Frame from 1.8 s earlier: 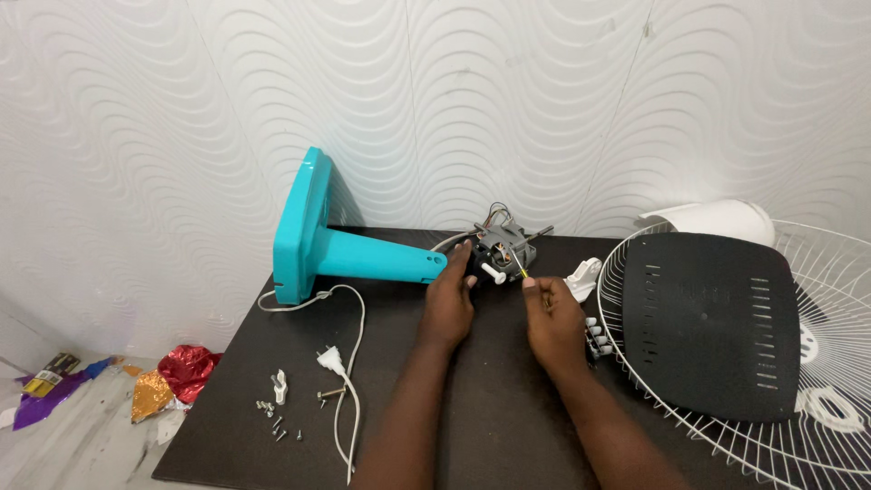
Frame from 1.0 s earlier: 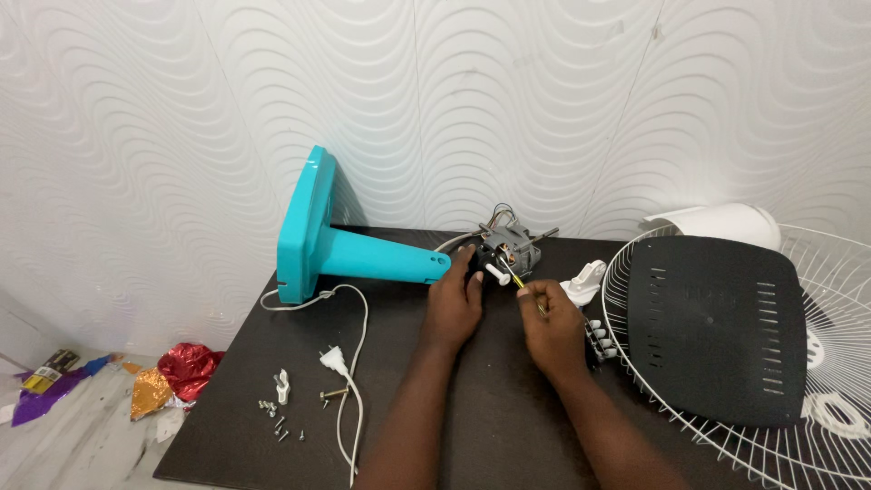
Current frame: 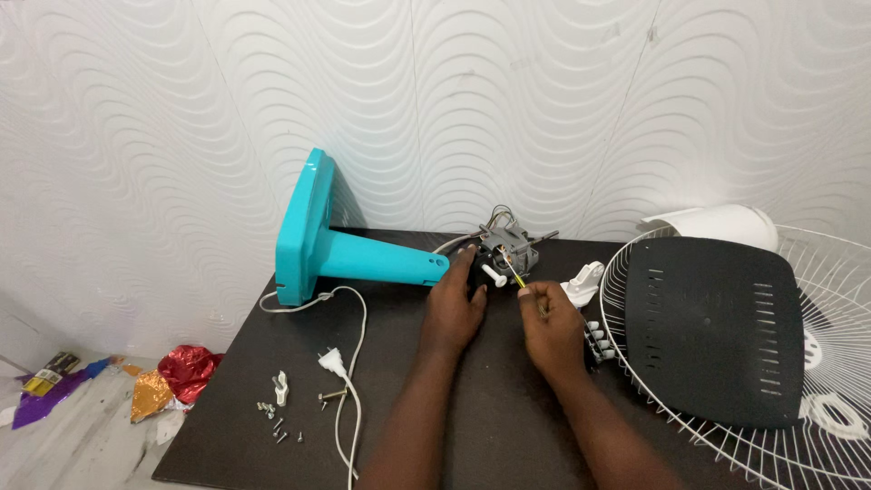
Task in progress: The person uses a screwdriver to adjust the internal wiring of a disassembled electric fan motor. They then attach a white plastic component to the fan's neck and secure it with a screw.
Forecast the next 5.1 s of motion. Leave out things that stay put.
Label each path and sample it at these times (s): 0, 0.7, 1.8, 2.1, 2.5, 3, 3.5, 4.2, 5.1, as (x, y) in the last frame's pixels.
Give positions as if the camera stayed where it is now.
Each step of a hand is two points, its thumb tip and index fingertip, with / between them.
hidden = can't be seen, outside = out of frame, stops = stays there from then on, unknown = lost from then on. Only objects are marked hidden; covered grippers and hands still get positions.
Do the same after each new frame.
yellow-handled screwdriver: (520, 282) (529, 275) (538, 277) (536, 277) (534, 274) (532, 275) (570, 279) (556, 279) (551, 278)
left hand: (484, 290)/(469, 247) (493, 296)/(474, 251) (492, 292)/(474, 247) (488, 293)/(479, 248) (497, 285)/(481, 248) (486, 294)/(482, 251) (499, 298)/(486, 255) (490, 279)/(460, 245) (483, 270)/(460, 248)
right hand: (524, 293)/(526, 295) (529, 289)/(535, 288) (539, 287)/(541, 282) (541, 289)/(543, 286) (538, 288)/(539, 281) (533, 287)/(535, 279) (553, 274)/(561, 266) (532, 275)/(539, 281) (510, 288)/(533, 258)

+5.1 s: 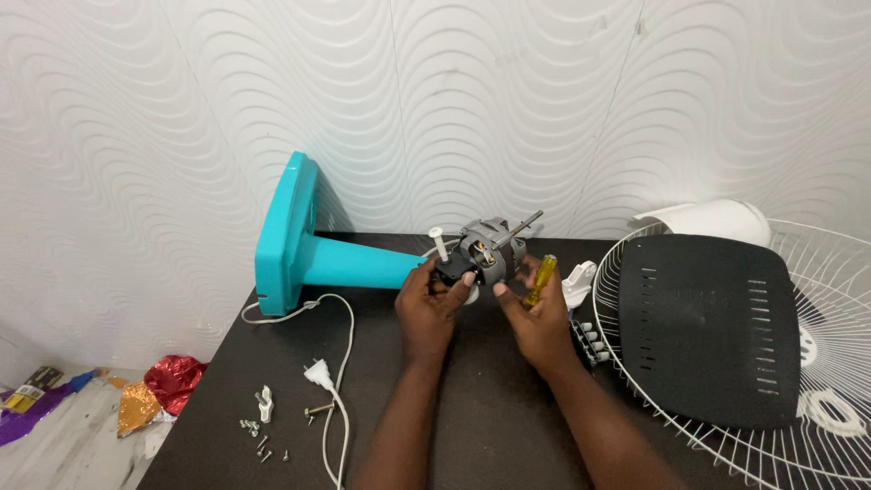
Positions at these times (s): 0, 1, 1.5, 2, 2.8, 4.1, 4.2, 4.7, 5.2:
yellow-handled screwdriver: (540, 280) (543, 282) (549, 277) (556, 276) (557, 276) (522, 301) (521, 308) (521, 329) (521, 329)
grey metal fan motor: (485, 252) (486, 251) (490, 254) (500, 262) (505, 276) (495, 266) (493, 270) (486, 271) (486, 271)
left hand: (471, 274)/(448, 251) (469, 271)/(443, 246) (473, 280)/(444, 257) (496, 302)/(469, 279) (482, 311)/(472, 268) (457, 288)/(455, 256) (453, 289)/(453, 258) (425, 279)/(425, 257) (413, 278)/(406, 262)
right hand: (499, 291)/(522, 260) (503, 294)/(521, 268) (510, 287)/(530, 277) (518, 281)/(533, 256) (518, 274)/(537, 274) (514, 305)/(529, 283) (512, 310)/(525, 292) (545, 289)/(548, 273) (543, 290)/(562, 269)

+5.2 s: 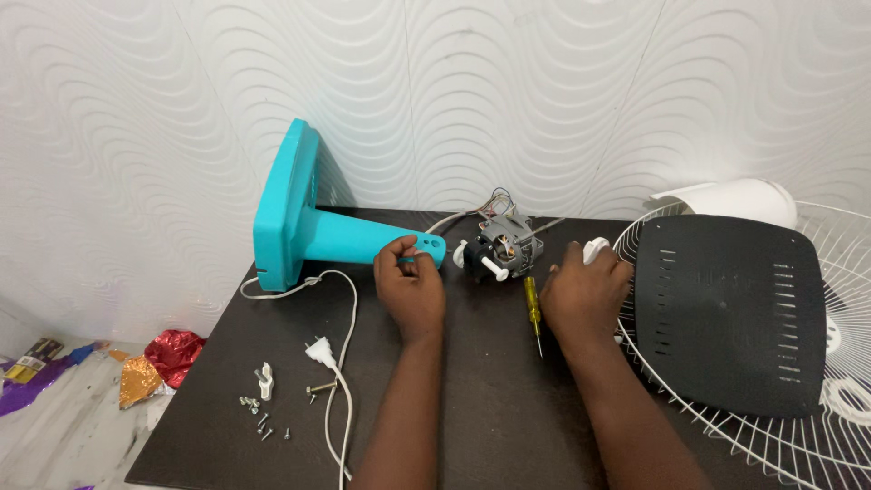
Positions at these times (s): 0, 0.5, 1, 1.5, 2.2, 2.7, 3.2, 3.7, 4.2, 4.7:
turquoise fan base with neck: (313, 227) (313, 227) (313, 227) (308, 230) (299, 226) (288, 220) (274, 221) stops
white plastic neck joint: (595, 250) (571, 235) (510, 197) (418, 246) (426, 263) (436, 258) (430, 254) (420, 265) (419, 259) (416, 254)
left hand: (420, 256)/(412, 239) (416, 249)/(410, 237) (391, 252)/(375, 252) (386, 253)/(340, 262) (373, 234)/(356, 236) (352, 235)/(338, 236) (324, 251)/(331, 235) (309, 257)/(343, 229) (308, 259)/(344, 227) (315, 258)/(352, 231)
right hand: (555, 270)/(575, 248) (561, 250)/(579, 232) (507, 213)/(529, 191) (431, 259)/(448, 229) (443, 270)/(450, 250) (456, 266)/(460, 246) (433, 270)/(443, 237) (422, 287)/(425, 247) (422, 274)/(445, 245) (409, 275)/(435, 230)

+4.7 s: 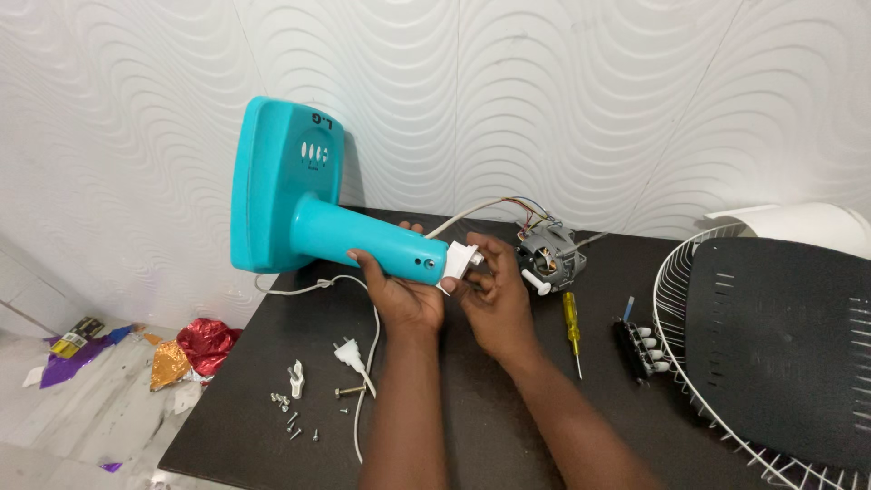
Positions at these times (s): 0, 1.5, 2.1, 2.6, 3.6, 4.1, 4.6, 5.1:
turquoise fan base with neck: (305, 216) (322, 221) (319, 222) (318, 222) (326, 226) stops
white plastic neck joint: (460, 261) (478, 249) (472, 251) (474, 253) stops
left hand: (347, 256)/(384, 229) (412, 234)/(409, 233) (410, 236)/(405, 233) (425, 235)/(412, 237) (431, 235)/(420, 239) (432, 234)/(422, 239) (430, 231)/(423, 236) (428, 231)/(426, 232)
right hand: (443, 280)/(473, 235) (467, 273)/(504, 232) (463, 278)/(496, 237) (461, 282)/(499, 241) (423, 308)/(433, 283) (369, 387)/(367, 363) (367, 410)/(361, 393) (361, 386)/(357, 373)

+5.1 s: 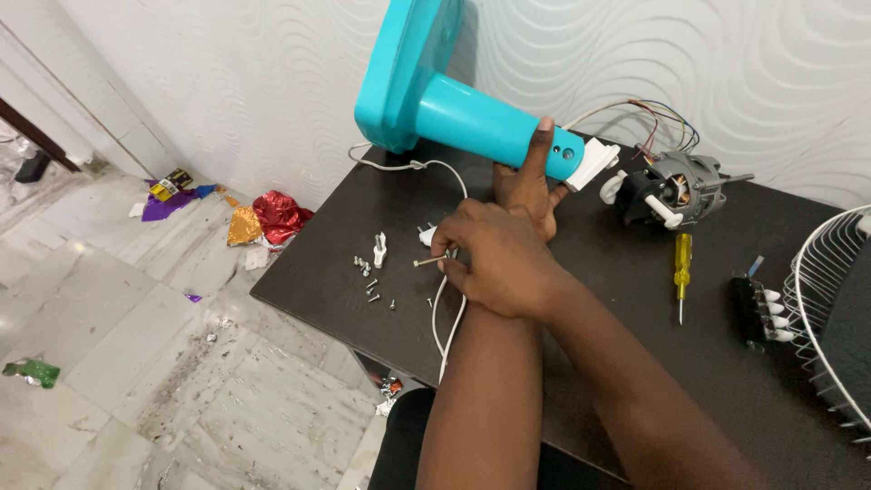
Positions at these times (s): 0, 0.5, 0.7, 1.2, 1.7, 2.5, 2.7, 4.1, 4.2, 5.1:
white plastic neck joint: (592, 163) (605, 151) (605, 154) (612, 150) (612, 144) (610, 151) hidden (622, 170) stops
long metal bolt: (429, 260) (536, 154) (586, 165) (578, 164) (570, 163) (567, 162) (564, 162) (571, 148) hidden hidden
left hand: (547, 122)/(535, 128) (547, 125)/(535, 147) (549, 129)/(525, 134) (550, 126)/(530, 132) (538, 129)/(505, 143) (522, 134)/(485, 149) (523, 135)/(488, 152) (569, 126)/(562, 137) (568, 129)/(566, 137) (540, 120)/(531, 135)
right hand: (446, 269)/(444, 256) (539, 172)/(551, 162) (584, 175)/(594, 169) (583, 179)/(593, 171) (582, 176)/(587, 164) (581, 170)/(585, 158) (578, 170)/(582, 160) (580, 162)/(605, 139) (584, 154)/(585, 148) (594, 153)/(603, 143)

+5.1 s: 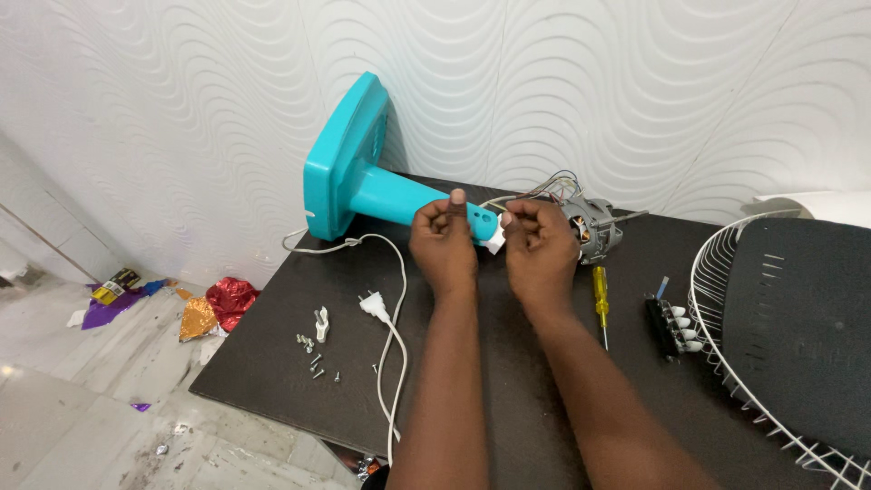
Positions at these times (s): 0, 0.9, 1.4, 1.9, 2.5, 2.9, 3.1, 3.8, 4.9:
white plastic neck joint: (497, 237) (501, 224) (510, 221) (520, 205) (517, 202) (518, 199) (517, 195) (522, 195) (516, 203)
long metal bolt: hidden hidden hidden hidden hidden (516, 227) (513, 225) (501, 215) (495, 210)
left hand: (458, 193)/(454, 205) (460, 191)/(473, 217) (456, 203)/(457, 216) (478, 203)/(465, 200) (482, 205)/(469, 201) (482, 202)/(464, 197) (482, 205)/(466, 201) (487, 207)/(468, 199) (473, 199)/(460, 193)
right hand: (506, 216)/(512, 207) (516, 222)/(518, 224) (515, 227)/(520, 221) (517, 227)/(520, 220) (514, 230)/(523, 215) (513, 223)/(526, 225) (512, 214)/(518, 210) (505, 221)/(511, 213) (494, 220)/(516, 218)

